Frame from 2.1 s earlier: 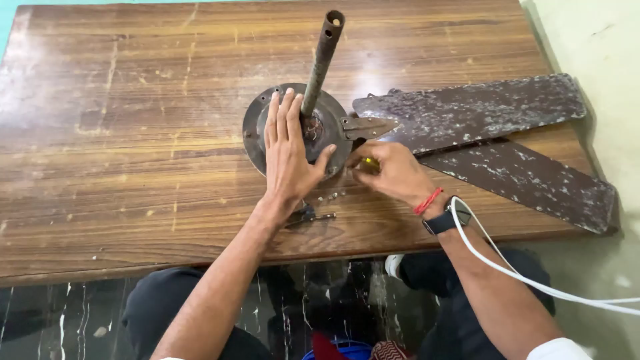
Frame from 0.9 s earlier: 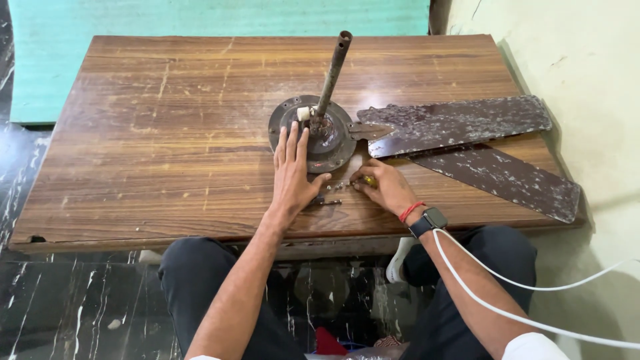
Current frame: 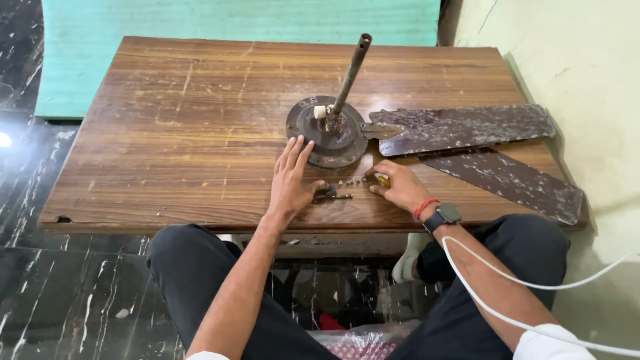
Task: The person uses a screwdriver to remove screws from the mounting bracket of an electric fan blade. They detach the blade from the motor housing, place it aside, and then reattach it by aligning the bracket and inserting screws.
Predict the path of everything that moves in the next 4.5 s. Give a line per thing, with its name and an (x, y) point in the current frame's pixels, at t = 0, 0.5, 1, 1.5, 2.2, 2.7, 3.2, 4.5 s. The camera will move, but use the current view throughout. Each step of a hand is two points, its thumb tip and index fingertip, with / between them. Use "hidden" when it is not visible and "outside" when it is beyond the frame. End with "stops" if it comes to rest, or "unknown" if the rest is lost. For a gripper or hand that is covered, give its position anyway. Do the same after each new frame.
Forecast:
small yellow screwdriver: (382, 180) (379, 193) (380, 193) (390, 138) (372, 124) (370, 127) (368, 128) (365, 130)
right hand: (370, 189)/(369, 175) (369, 199)/(367, 180) (367, 198)/(365, 178) (386, 135)/(386, 121) (369, 123)/(373, 113) (368, 125)/(372, 113) (367, 125)/(370, 113) (367, 129)/(367, 116)

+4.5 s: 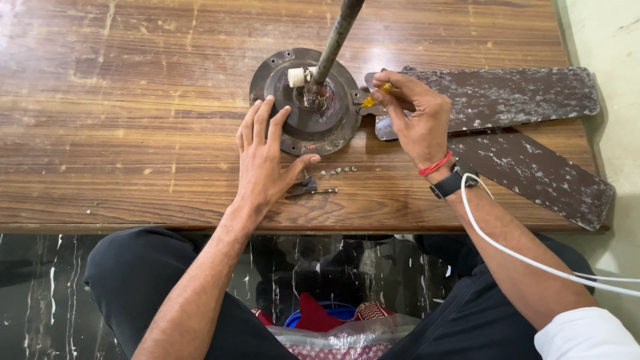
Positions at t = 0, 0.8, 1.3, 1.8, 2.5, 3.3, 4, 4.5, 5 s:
right hand: (376, 95)/(377, 78) (372, 96)/(370, 76) (373, 97)/(372, 80) (378, 94)/(378, 76) (382, 91)/(383, 77) (385, 91)/(386, 78) (391, 89)/(392, 76) stops

